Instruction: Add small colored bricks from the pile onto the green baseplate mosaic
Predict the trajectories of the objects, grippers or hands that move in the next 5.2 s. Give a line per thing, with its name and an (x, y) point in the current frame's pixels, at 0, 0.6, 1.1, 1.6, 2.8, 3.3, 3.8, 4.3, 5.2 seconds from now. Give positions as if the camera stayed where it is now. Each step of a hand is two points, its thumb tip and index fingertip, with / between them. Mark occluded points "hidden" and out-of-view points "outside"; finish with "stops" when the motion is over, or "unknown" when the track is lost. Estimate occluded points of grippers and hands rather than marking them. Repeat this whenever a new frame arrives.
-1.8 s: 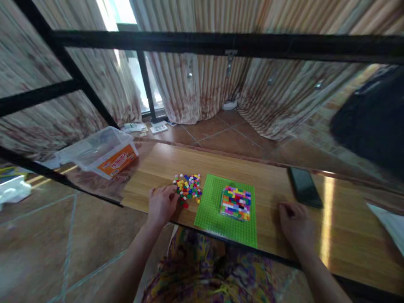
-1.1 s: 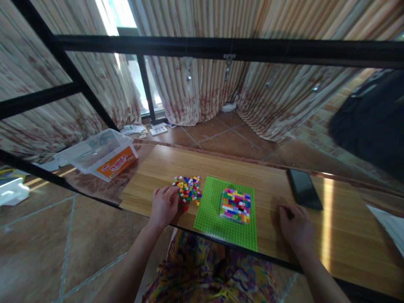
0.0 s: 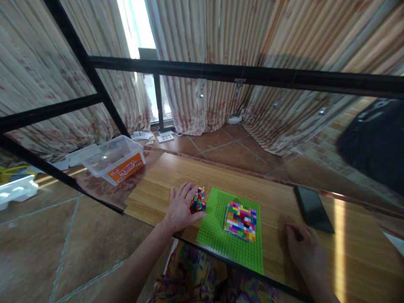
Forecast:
pile of small colored bricks: (198, 199) (197, 198) (200, 198) (201, 200) (202, 199) (201, 199) (199, 199) (202, 200) (193, 192)
left hand: (204, 214)/(199, 188) (192, 207)/(195, 205) (199, 202)/(202, 199) (196, 198)/(200, 193) (199, 199)/(200, 197) (196, 197)/(198, 197) (192, 195)/(192, 194) (200, 198)/(201, 201) (204, 207)/(206, 209)

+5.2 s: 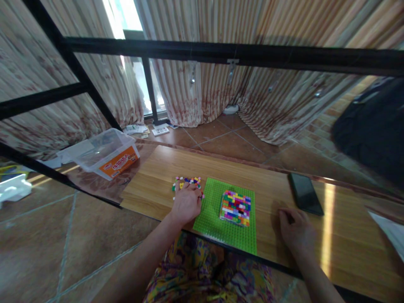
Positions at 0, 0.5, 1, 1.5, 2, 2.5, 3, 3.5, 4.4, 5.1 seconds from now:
pile of small colored bricks: (188, 183) (187, 183) (195, 190) (197, 189) (199, 192) (200, 192) (200, 191) (200, 192) (199, 190) (190, 190)
left hand: (200, 198)/(202, 199) (200, 195)/(200, 196) (190, 187)/(192, 189) (194, 188)/(196, 189) (199, 186)/(200, 187) (198, 186)/(199, 185) (199, 186)/(199, 185) (199, 185)/(199, 185) (194, 189)/(197, 188) (200, 179)/(199, 181)

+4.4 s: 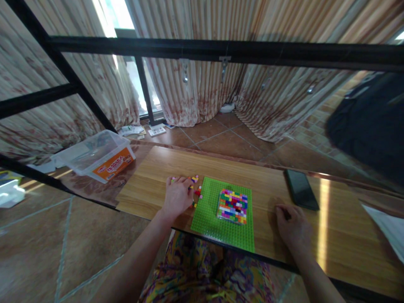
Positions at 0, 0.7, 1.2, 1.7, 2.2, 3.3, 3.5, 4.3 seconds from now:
pile of small colored bricks: (196, 190) (187, 190) (184, 190) (193, 192) (197, 192) (192, 196) stops
left hand: (191, 189)/(194, 188) (197, 179)/(196, 181) (198, 181)/(198, 182) (188, 186)/(188, 187) (195, 187)/(195, 188) (189, 182)/(194, 182) stops

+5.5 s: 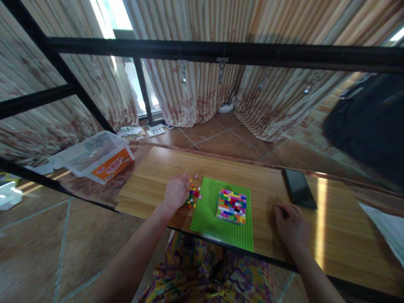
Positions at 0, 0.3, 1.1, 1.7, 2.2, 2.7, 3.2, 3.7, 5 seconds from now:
pile of small colored bricks: (193, 194) (192, 194) (189, 194) (187, 188) (186, 187) (185, 188) (185, 191) stops
small pale brick: hidden hidden hidden hidden hidden hidden (180, 190) (172, 189) hidden
left hand: (188, 181)/(189, 183) (190, 183)/(192, 184) (196, 179)/(198, 181) (190, 204)/(194, 201) (192, 205)/(194, 203) (189, 202)/(191, 203) (178, 199)/(180, 193) (172, 193)/(175, 190) (230, 205)/(237, 202)

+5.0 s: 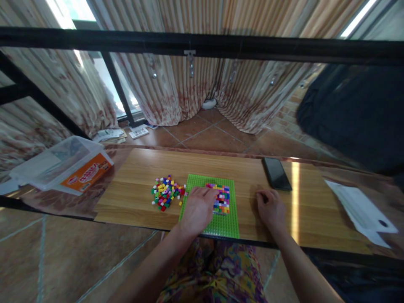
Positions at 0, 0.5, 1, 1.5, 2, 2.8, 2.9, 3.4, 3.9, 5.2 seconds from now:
left hand: (214, 199)/(220, 195) (218, 196)/(220, 194) (217, 197)/(218, 194) (218, 200)/(221, 199) (219, 201)/(223, 199) (175, 207)/(178, 205) (178, 207)/(181, 203) (181, 205)/(183, 207) (196, 202)/(200, 202) (215, 198)/(217, 198)

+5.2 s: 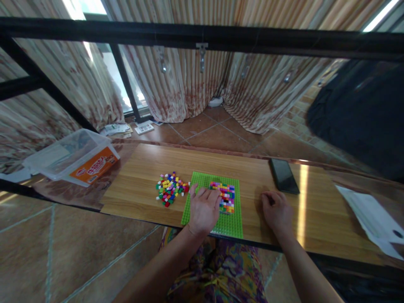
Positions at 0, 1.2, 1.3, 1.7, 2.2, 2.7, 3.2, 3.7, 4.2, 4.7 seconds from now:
left hand: (220, 197)/(222, 197) (219, 202)/(225, 196) (219, 202)/(225, 196) (219, 203)/(224, 197) (186, 196)/(189, 192) (183, 195)/(185, 194) (201, 196)/(203, 198) (216, 198)/(219, 197) (214, 197)/(216, 196) (218, 193)/(217, 193)

